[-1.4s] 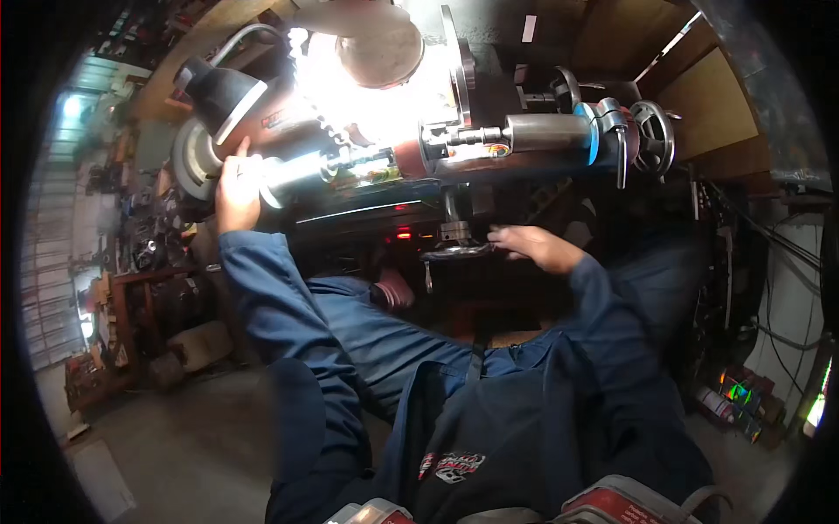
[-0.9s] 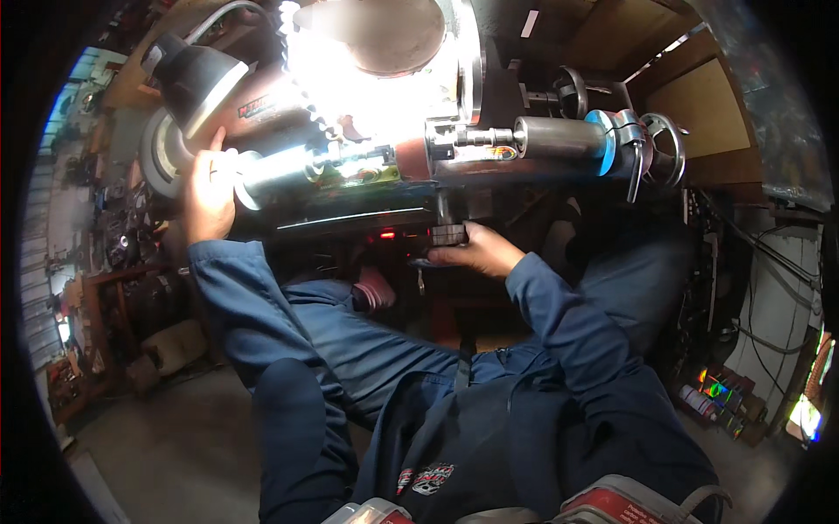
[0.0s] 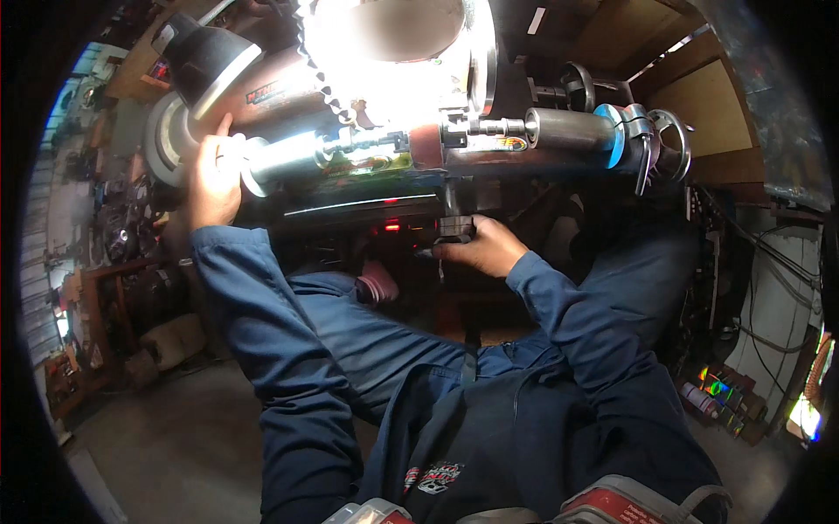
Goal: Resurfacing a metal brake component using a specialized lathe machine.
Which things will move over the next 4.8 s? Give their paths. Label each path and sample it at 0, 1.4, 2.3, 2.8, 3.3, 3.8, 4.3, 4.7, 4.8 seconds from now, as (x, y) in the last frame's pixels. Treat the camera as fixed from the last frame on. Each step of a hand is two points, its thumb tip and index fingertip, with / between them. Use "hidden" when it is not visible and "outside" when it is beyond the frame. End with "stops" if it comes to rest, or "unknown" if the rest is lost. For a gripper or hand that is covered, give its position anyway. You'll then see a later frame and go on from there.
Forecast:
left hand: (234, 145)/(237, 147) (253, 123)/(246, 131) (244, 133)/(230, 116) (246, 138)/(225, 113) (241, 131)/(242, 134) (235, 138)/(239, 143) (238, 130)/(244, 136) (234, 143)/(235, 144) (234, 144)/(239, 148)
right hand: (438, 254)/(444, 237) (647, 164)/(686, 127) (635, 155)/(657, 129) (658, 169)/(681, 157) (647, 110)/(644, 108) (673, 138)/(679, 123) (642, 111)/(637, 115) (662, 111)/(659, 101) (674, 123)/(670, 109)

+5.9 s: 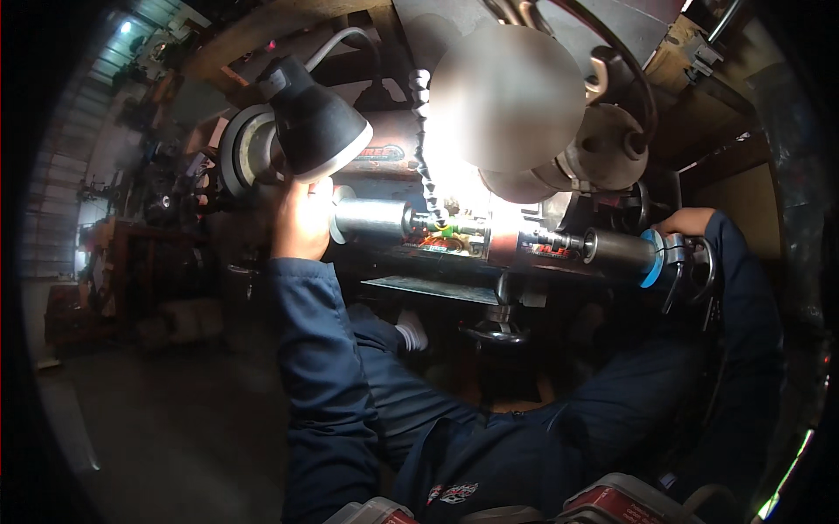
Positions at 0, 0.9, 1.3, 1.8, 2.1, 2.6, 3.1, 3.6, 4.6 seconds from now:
right hand: (656, 230)/(662, 243) (712, 273)/(720, 256) (693, 288)/(710, 276) (702, 237)/(702, 229) (709, 274)/(716, 257) (702, 231)/(700, 226) (674, 218)/(680, 238) (698, 281)/(722, 262) (690, 230)/(688, 221)

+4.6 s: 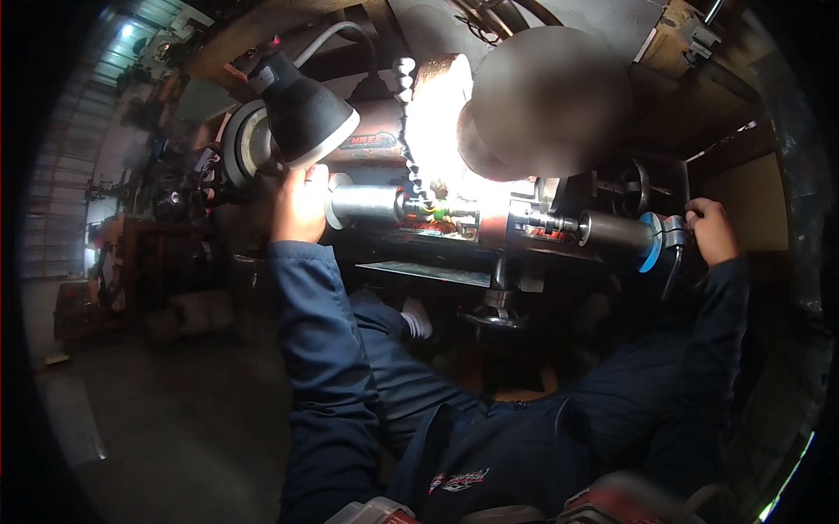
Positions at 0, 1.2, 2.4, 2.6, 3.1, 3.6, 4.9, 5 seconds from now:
large spoked spindle handwheel: (696, 244) (697, 250) (702, 239) (704, 238) (700, 253) (708, 247) (715, 254) (714, 253)
left hand: (321, 170)/(320, 155) (319, 165)/(319, 170) (323, 165)/(319, 153) (328, 167)/(313, 138) (329, 168)/(310, 139) (333, 167)/(321, 148) (334, 157)/(321, 157) (334, 157)/(321, 157)
right hand: (691, 213)/(689, 205) (710, 236)/(712, 223) (700, 213)/(697, 207) (694, 213)/(692, 213) (707, 266)/(723, 242) (711, 213)/(705, 205) (698, 210)/(695, 218) (697, 211)/(695, 219)

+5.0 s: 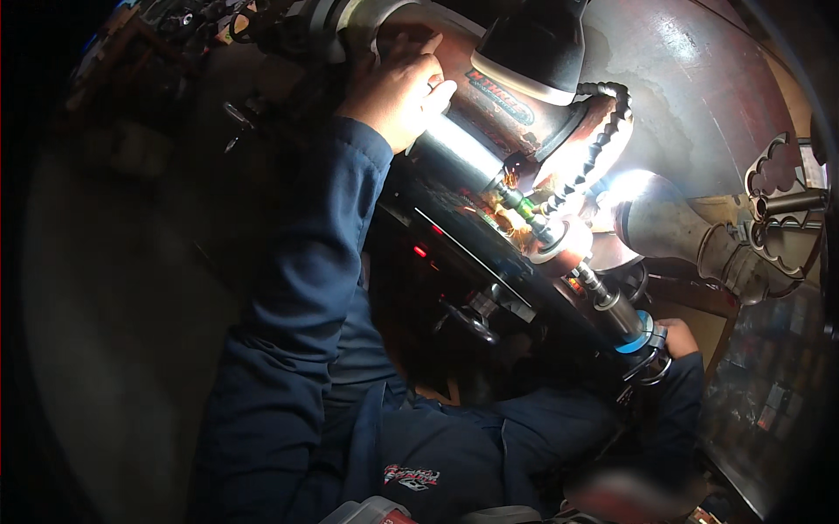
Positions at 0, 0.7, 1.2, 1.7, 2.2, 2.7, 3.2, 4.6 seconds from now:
left hand: (443, 83)/(427, 72) (439, 84)/(420, 80) (438, 77)/(430, 77) (425, 80)/(421, 70) (424, 76)/(410, 79) (419, 76)/(407, 79) (415, 78)/(405, 81) (403, 71)/(396, 73)
right hand: (655, 324)/(649, 328) (669, 366)/(673, 358) (669, 346)/(675, 335) (662, 326)/(662, 320) (673, 345)/(675, 336) (656, 322)/(649, 323) (645, 325)/(639, 329) (664, 332)/(664, 325)

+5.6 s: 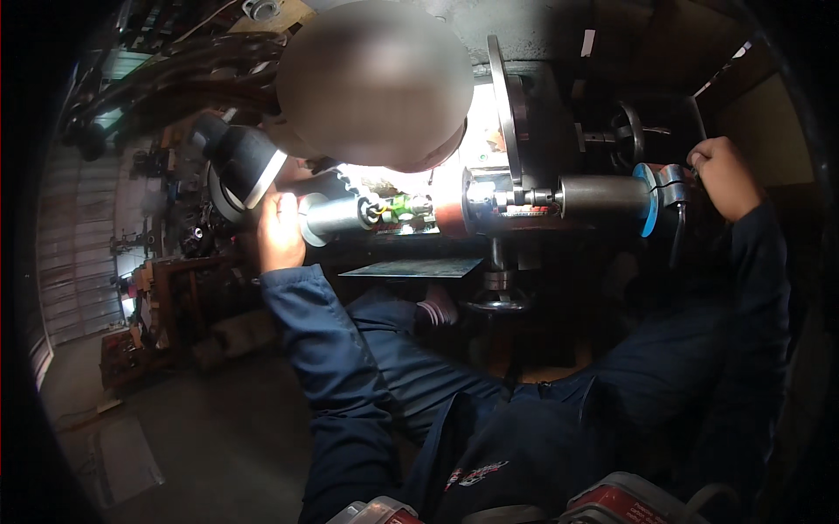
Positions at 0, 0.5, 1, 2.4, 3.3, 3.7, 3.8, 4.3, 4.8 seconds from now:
left hand: (289, 196)/(292, 198) (290, 192)/(291, 193) (291, 190)/(292, 192) (293, 190)/(299, 194) (298, 185)/(294, 174) (305, 183)/(301, 174) (308, 181)/(302, 174) (307, 180)/(302, 189) (303, 185)/(298, 186)
right hand: (696, 150)/(695, 155) (714, 157)/(706, 148) (721, 162)/(712, 147) (694, 152)/(700, 160) (727, 214)/(743, 191) (733, 117)/(742, 97) (705, 120)/(702, 122) (723, 173)/(713, 145) (721, 205)/(732, 166)

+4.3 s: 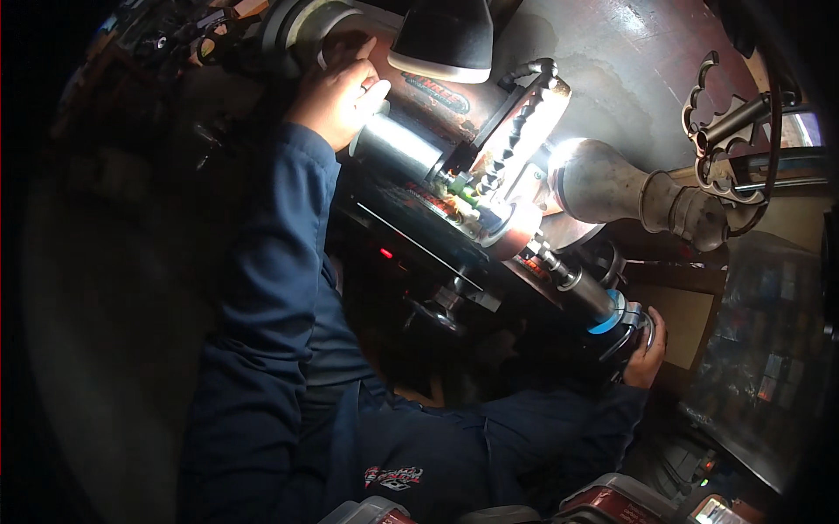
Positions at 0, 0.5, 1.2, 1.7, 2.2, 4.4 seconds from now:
left hand: (383, 88)/(364, 89) (376, 88)/(365, 83) (376, 86)/(369, 77) (376, 84)/(369, 74) (381, 84)/(368, 72) (325, 90)/(332, 80)
right hand: (647, 326)/(651, 308) (638, 342)/(656, 326) (646, 329)/(650, 312) (648, 326)/(651, 310) (683, 331)/(687, 319) (596, 437)/(602, 437)

